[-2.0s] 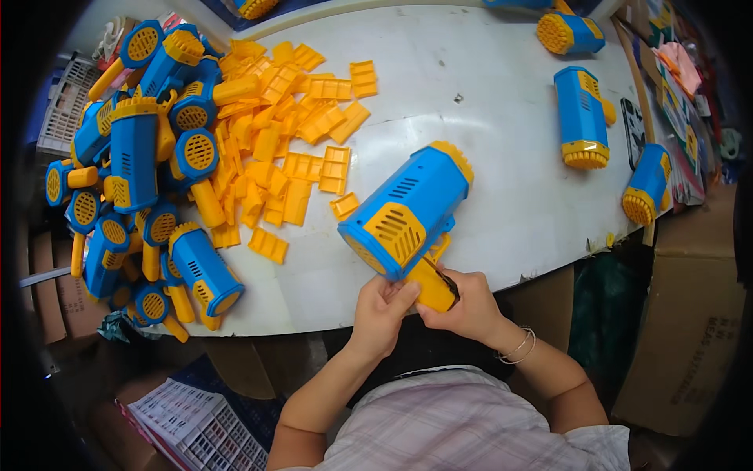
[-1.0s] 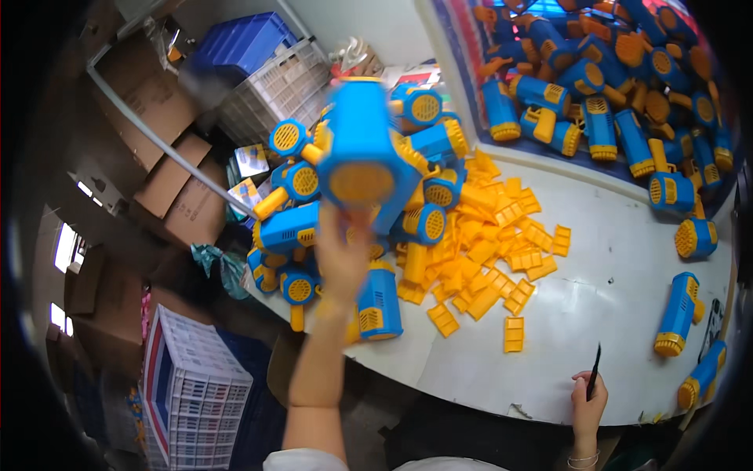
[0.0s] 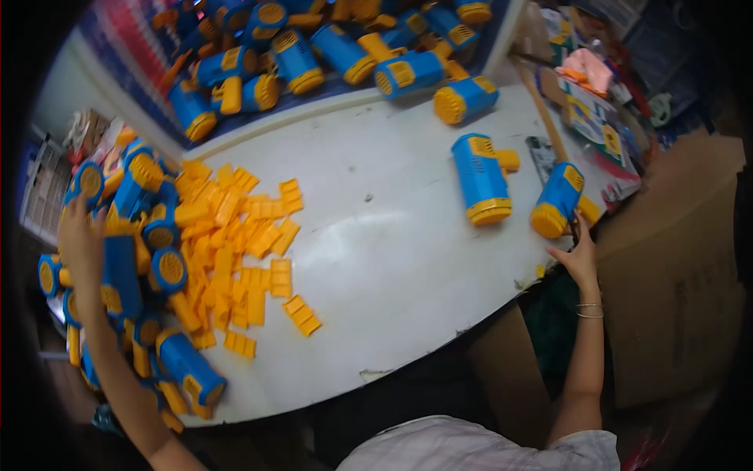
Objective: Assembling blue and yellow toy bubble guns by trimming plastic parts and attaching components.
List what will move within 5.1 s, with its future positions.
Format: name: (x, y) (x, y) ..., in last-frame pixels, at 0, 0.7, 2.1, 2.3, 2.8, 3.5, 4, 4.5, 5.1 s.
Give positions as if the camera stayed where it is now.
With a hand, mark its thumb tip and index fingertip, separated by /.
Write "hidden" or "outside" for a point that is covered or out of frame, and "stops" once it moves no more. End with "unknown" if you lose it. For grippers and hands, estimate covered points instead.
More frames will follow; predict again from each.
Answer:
black trimming knife: (575, 228) (517, 178) (344, 326) (339, 329) (342, 346) (354, 334) (344, 342) (344, 311) (348, 335)
blue and yellow bubble gun: (559, 200) (478, 210) (458, 222) stops
yellow plastic battery cover: (302, 314) (302, 319) (312, 328) (320, 333) (324, 345) (318, 344) stops
left hand: (98, 212)/(88, 191) (313, 326)/(303, 302) (320, 329)/(329, 334) (319, 334)/(334, 341) (321, 343)/(339, 360) (315, 343)/(331, 365) stops
right hand: (557, 244)/(576, 212) (497, 189)/(506, 166) (365, 338)/(354, 324) (360, 341)/(353, 328) (365, 352)/(357, 338) (372, 337)/(368, 325) (368, 346)/(364, 333) (365, 338)/(363, 326) (363, 340)/(361, 328)

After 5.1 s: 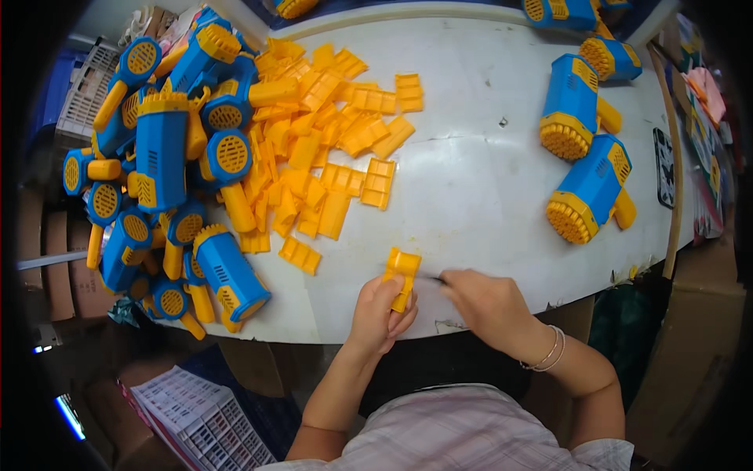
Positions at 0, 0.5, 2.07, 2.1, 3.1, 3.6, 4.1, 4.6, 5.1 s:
black trimming knife: (435, 279) (446, 245) (441, 261) (433, 263) (441, 245) (424, 267) (429, 257) (450, 235) (444, 242)
yellow plastic battery cover: (401, 276) (402, 279) (428, 258) (430, 261) (422, 273) (426, 269) (423, 273) (421, 281) (420, 282)
left hand: (397, 274)/(400, 307) (397, 274)/(402, 305) (430, 263)/(432, 269) (430, 265)/(431, 270) (422, 280)/(418, 278) (420, 280)/(416, 280) stops
right hand: (451, 289)/(453, 274) (460, 284)/(463, 268) (454, 276)/(463, 269) (451, 276)/(462, 271) (456, 264)/(470, 268) (451, 275)/(464, 280) (447, 282)/(460, 283) (456, 269)/(469, 273) (462, 263)/(474, 267)

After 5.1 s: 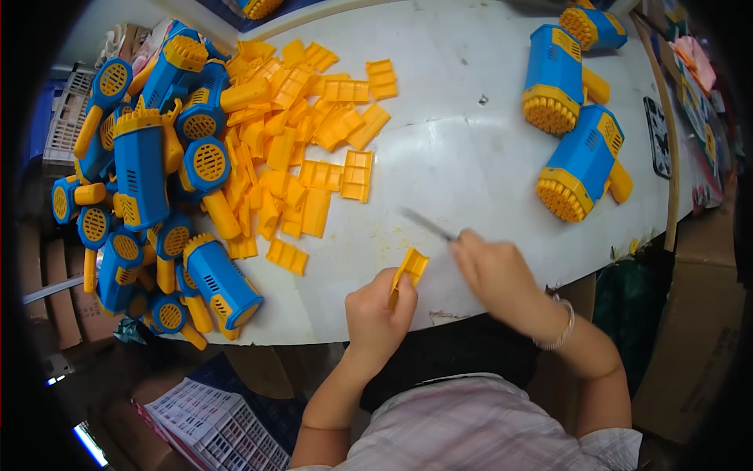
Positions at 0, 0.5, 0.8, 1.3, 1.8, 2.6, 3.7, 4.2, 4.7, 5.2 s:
black trimming knife: (433, 227) (465, 223) (639, 196) (601, 195) (520, 232) (500, 292) (496, 281) (527, 247) (494, 255) (469, 222)
blue and yellow bubble gun: (581, 161) (581, 161) (581, 161) (544, 163) (469, 190) (459, 212) (452, 208) (196, 114) (126, 27) (153, 31)
yellow plastic battery cover: (409, 271) (424, 286) (385, 268) (440, 266) (468, 278) (479, 291) (468, 287) hidden hidden hidden
left hand: (410, 273)/(408, 274) (421, 283)/(426, 280) (394, 272)/(400, 248) (436, 267)/(433, 243) (455, 275)/(452, 267) (465, 287)/(472, 261) (455, 283)/(467, 260) (235, 206)/(217, 180) (110, 60)/(109, 39) (328, 130)/(324, 101)
right hand: (453, 247)/(467, 251) (436, 257)/(435, 244) (602, 188)/(594, 181) (577, 211)/(591, 182) (495, 265)/(486, 254) (467, 319)/(481, 275) (471, 312)/(478, 288) (513, 265)/(514, 263) (482, 257)/(485, 259) (474, 245)/(467, 234)

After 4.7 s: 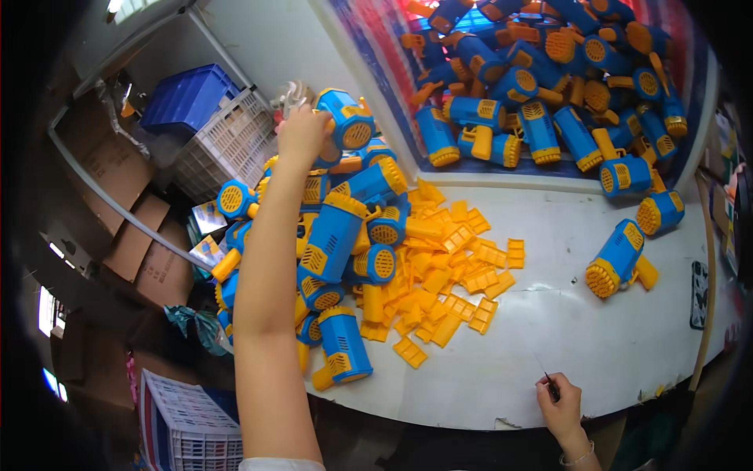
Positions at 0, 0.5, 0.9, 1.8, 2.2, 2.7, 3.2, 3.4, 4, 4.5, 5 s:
black trimming knife: (549, 384) (539, 358) (533, 340) (497, 384) (509, 388) (504, 389) (516, 363) (512, 365) (504, 386) (517, 363) (511, 369)
blue and yellow bubble gun: (342, 120) (366, 146) stops
yellow plastic battery cover: hidden hidden (515, 353) (483, 381) stops
left hand: (323, 137)/(326, 119) (468, 279)/(471, 258) (498, 362)/(509, 333) (481, 381)/(483, 390) (482, 381)/(484, 392) (479, 382)/(479, 393) stops
right hand: (541, 384)/(542, 386) (539, 373)/(535, 366) (528, 359)/(527, 347) (509, 394)/(521, 396) (514, 389)/(523, 390) (511, 392)/(522, 395) (515, 389)/(524, 392) (517, 386)/(526, 389) (514, 391)/(522, 394) (515, 389)/(526, 391) (522, 383)/(533, 386)

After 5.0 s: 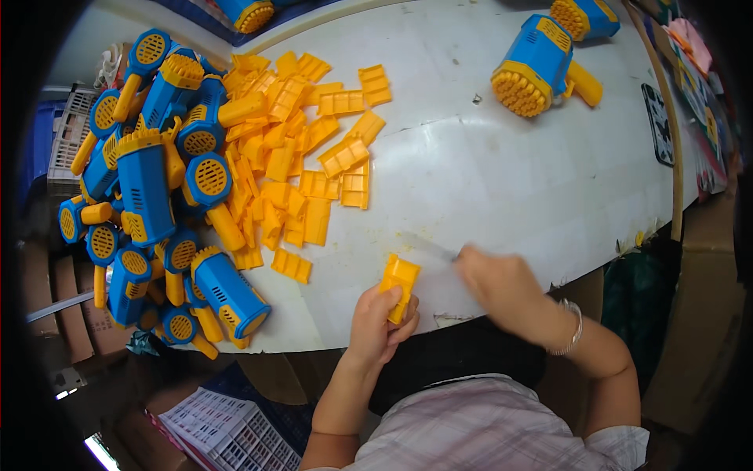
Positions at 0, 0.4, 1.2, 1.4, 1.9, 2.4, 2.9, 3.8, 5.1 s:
black trimming knife: (433, 248) (445, 238) (466, 228) (417, 261) (440, 222) (433, 245) (417, 274) (420, 267) (539, 197)
blue and yellow bubble gun: (534, 65) (534, 65) (534, 65) (534, 65) (534, 65) (534, 65) (534, 65) (534, 65) (470, 130)
yellow plastic battery cover: (399, 284) (410, 283) (424, 263) (423, 268) (414, 276) (419, 282) (420, 279) (423, 279) (450, 257)
left hand: (396, 281)/(403, 301) (404, 283)/(413, 303) (407, 261)/(411, 256) (422, 270)/(430, 274) (416, 279)/(425, 294) (421, 286)/(425, 294) (419, 285)/(420, 283) (422, 285)/(427, 291) (438, 257)/(440, 243)
right hand: (455, 264)/(473, 265) (439, 273)/(435, 258) (439, 266)/(447, 257) (444, 280)/(446, 274) (450, 274)/(460, 275) (445, 282)/(458, 281) (451, 274)/(466, 274) (451, 274)/(467, 274) (512, 196)/(509, 185)

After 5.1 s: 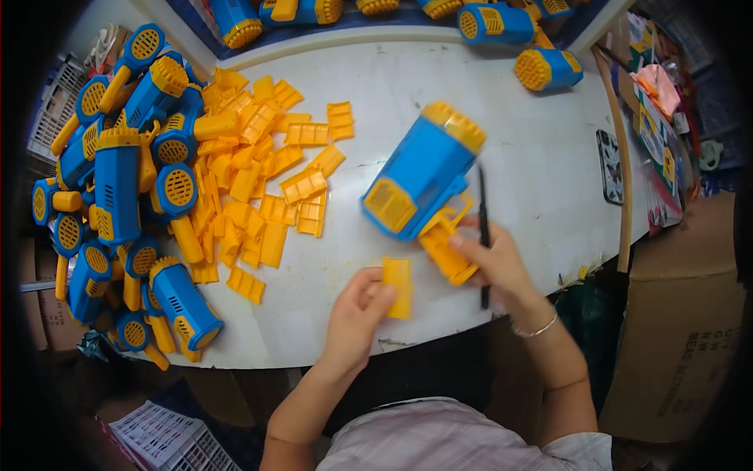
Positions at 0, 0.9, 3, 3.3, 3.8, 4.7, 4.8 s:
black trimming knife: (484, 235) (443, 303) (543, 71) (508, 113) (483, 152) (407, 263) (414, 267)
blue and yellow bubble gun: (424, 172) (409, 232) (81, 112) (74, 110) stops
blue and yellow bubble gun: (548, 69) (548, 69) (565, 71) (544, 96) (508, 180) (482, 198) (482, 198)
yellow plastic battery cover: (397, 287) (421, 309) hidden hidden hidden hidden hidden
yellow plastic battery cover: (304, 185) (304, 185) (304, 185) (304, 185) (304, 185) (377, 288) (371, 292)
left hand: (386, 286)/(388, 274) (405, 307)/(413, 280) (79, 153)/(62, 135) (118, 182)/(96, 150) (447, 180)/(444, 147) (369, 299)/(374, 267) (354, 300)/(347, 259)
right hand: (458, 234)/(456, 224) (408, 340)/(425, 290) (548, 100)/(549, 63) (527, 130)/(516, 87) (579, 200)/(583, 171) (390, 293)/(390, 275) (381, 302)/(387, 283)

